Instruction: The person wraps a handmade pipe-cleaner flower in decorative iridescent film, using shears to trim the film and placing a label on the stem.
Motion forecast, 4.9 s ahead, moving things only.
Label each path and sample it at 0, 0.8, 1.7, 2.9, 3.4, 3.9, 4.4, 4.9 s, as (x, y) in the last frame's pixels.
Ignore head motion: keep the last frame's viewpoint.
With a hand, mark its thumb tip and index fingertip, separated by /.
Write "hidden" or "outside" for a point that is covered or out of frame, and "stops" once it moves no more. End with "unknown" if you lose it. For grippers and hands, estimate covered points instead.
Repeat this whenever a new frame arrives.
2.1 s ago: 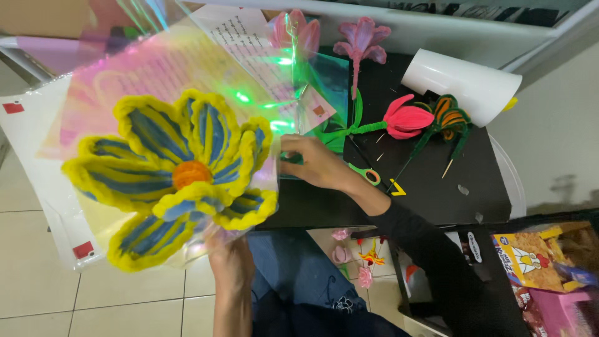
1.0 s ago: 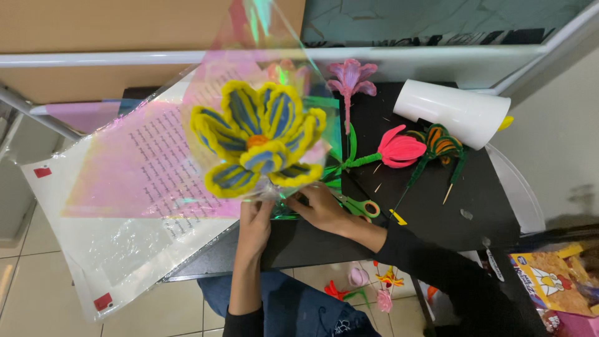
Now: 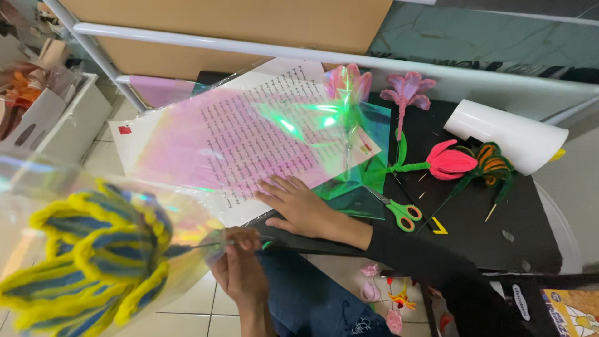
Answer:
yellow and blue pipe-cleaner flower wrapped in film: (126, 253) (140, 244) (202, 214) (119, 239) (74, 279) (84, 220) (260, 133) (255, 118)
loose iridescent film sheet: (267, 145) (298, 168) hidden (452, 135) (438, 132) stops
white label sheet in clear plastic sleeve: (239, 150) (239, 150) (239, 150) (239, 150) (239, 150) (222, 164) (207, 175) (207, 175)
left hand: (231, 250)/(237, 242) (227, 258)/(229, 246) (268, 238)/(273, 234) (202, 258)/(196, 254) (164, 277)/(140, 273) (165, 256)/(163, 256) (267, 198)/(265, 199) (265, 201)/(250, 179)
right hand: (268, 229)/(255, 198) (313, 219)/(308, 217) unknown

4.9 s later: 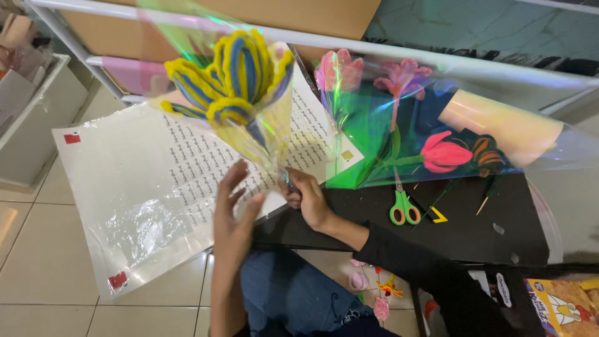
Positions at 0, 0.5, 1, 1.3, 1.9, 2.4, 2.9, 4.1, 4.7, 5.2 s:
yellow and blue pipe-cleaner flower wrapped in film: (241, 108) (274, 86) (254, 84) (240, 82) stops
white label sheet in clear plastic sleeve: (192, 168) (198, 162) (203, 159) (206, 155) (202, 152) stops
left hand: (254, 200)/(237, 175) (161, 252)/(132, 237) (137, 236)/(160, 224) (174, 180)/(166, 169) (175, 169)/(172, 170) (169, 169)/(171, 171) (165, 165)/(170, 169) (168, 167)/(168, 165) (168, 168)/(169, 167) (173, 172)/(168, 175)
right hand: (290, 179)/(283, 197) (298, 178)/(293, 189) (289, 174)/(294, 182) (289, 174)/(284, 183) stops

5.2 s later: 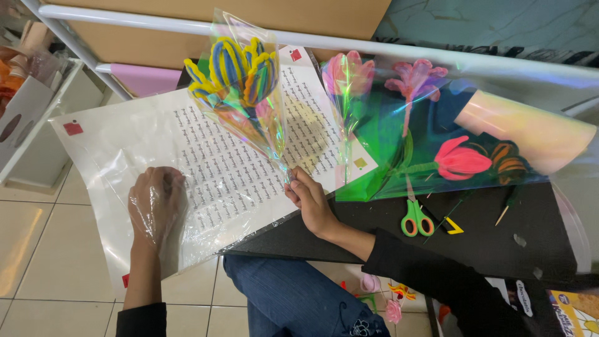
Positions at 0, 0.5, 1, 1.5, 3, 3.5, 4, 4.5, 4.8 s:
yellow and blue pipe-cleaner flower wrapped in film: (242, 94) (242, 92) (241, 94) (240, 94) (241, 95) (221, 112) (221, 117) (215, 123) (215, 122)
white label sheet in clear plastic sleeve: (206, 164) (203, 163) (203, 162) (205, 163) (212, 169) stops
small white label sticker: hidden hidden hidden hidden (93, 183) (127, 189) (162, 195) (184, 167) (204, 156)
left hand: (179, 183)/(175, 185) (174, 182)/(175, 186) (174, 180)/(172, 177) (179, 182)/(176, 183) (81, 195)/(81, 201) (132, 196)/(100, 194) (164, 201)/(129, 187) (179, 172)/(181, 170) (193, 166)/(202, 150)
right hand: (294, 185)/(289, 195) (294, 185)/(289, 194) (295, 185)/(289, 195) (295, 185)/(290, 195) (293, 188)/(292, 196) (292, 192)/(292, 202) (292, 201)/(292, 211) (290, 203)/(289, 210) (289, 205)/(287, 212)

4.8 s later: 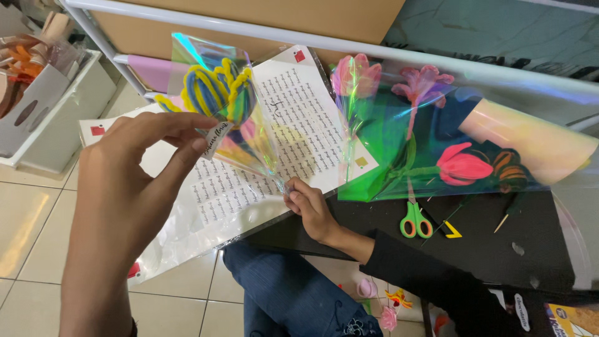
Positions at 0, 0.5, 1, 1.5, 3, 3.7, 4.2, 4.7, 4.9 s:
small white label sticker: (216, 139) (215, 128) (214, 125) (211, 120) (210, 126) (210, 122) (208, 121) (213, 127) (213, 125)
left hand: (206, 147)/(216, 133) (200, 132)/(213, 129) (199, 128)/(211, 125) (196, 126)/(207, 121) (199, 132)/(182, 95) (198, 128)/(192, 104) (200, 130)/(192, 112) (205, 131)/(192, 107) (203, 129)/(191, 106)

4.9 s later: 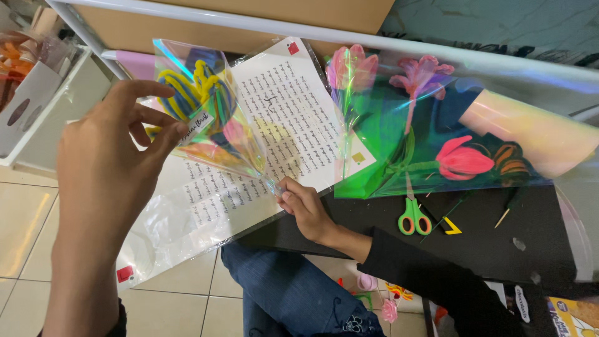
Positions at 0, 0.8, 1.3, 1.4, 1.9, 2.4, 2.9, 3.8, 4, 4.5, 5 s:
small white label sticker: (196, 126) (193, 123) (195, 121) (195, 122) (189, 126) (188, 143) (183, 132) (185, 131) (186, 130) stops
left hand: (185, 131)/(170, 107) (183, 132)/(172, 108) (181, 128)/(175, 112) (179, 126)/(173, 112) (173, 130)/(174, 110) (178, 141)/(178, 111) (169, 139)/(152, 101) (167, 140)/(156, 102) (166, 137)/(158, 102) (164, 135)/(157, 104) (167, 131)/(159, 103)

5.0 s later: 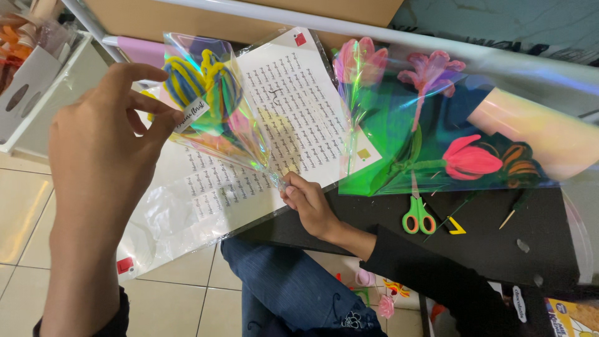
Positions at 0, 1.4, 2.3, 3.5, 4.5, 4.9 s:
small white label sticker: (190, 115) (193, 106) (211, 113) (204, 122) hidden hidden
left hand: (171, 121)/(164, 91) (174, 108)/(171, 107) (206, 125)/(192, 119) (209, 151)/(190, 136) (222, 131)/(218, 138) (228, 109)/(217, 136)

